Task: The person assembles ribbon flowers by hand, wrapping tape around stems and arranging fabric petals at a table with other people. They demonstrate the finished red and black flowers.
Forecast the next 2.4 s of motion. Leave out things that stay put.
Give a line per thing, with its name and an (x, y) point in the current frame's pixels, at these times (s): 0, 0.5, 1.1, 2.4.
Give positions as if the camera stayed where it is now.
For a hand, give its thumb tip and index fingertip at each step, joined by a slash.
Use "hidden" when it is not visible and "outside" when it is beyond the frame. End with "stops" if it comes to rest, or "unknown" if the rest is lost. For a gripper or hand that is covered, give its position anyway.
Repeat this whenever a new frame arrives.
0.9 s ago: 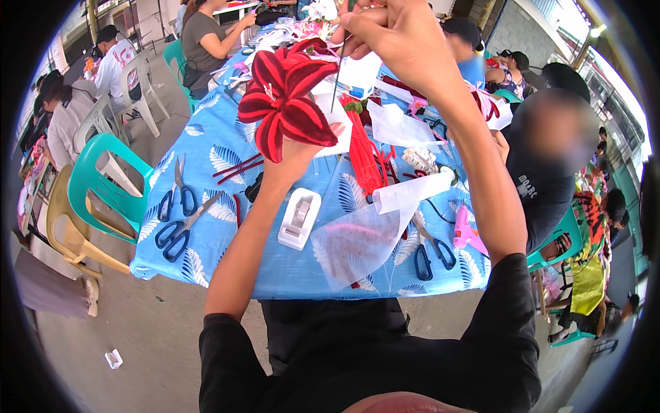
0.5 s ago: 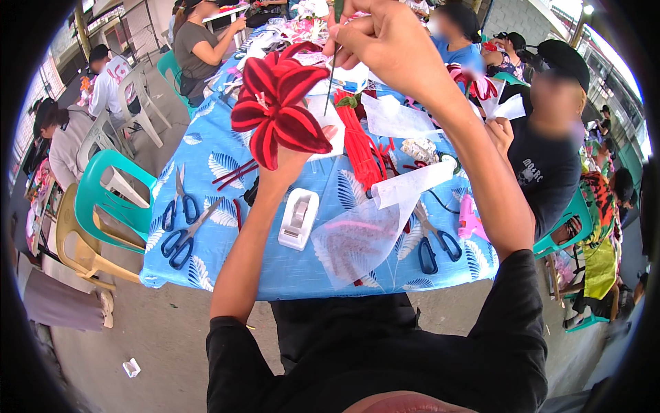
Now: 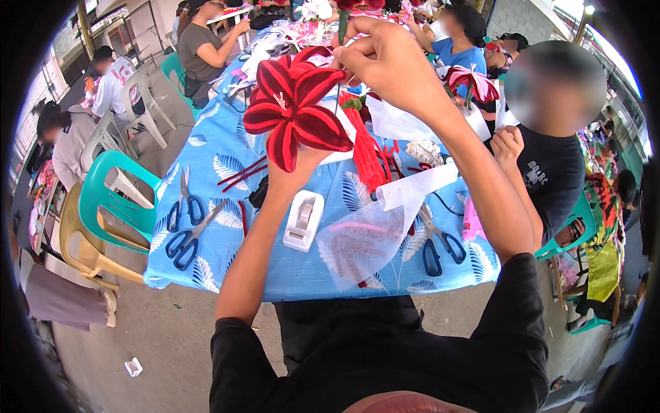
red flower with thin green stem: (346, 12) (368, 8) (330, 24) (343, 29)
right hand: (337, 54)/(347, 54) (329, 38)/(342, 51) (323, 58)/(330, 62) (336, 69)/(334, 56)

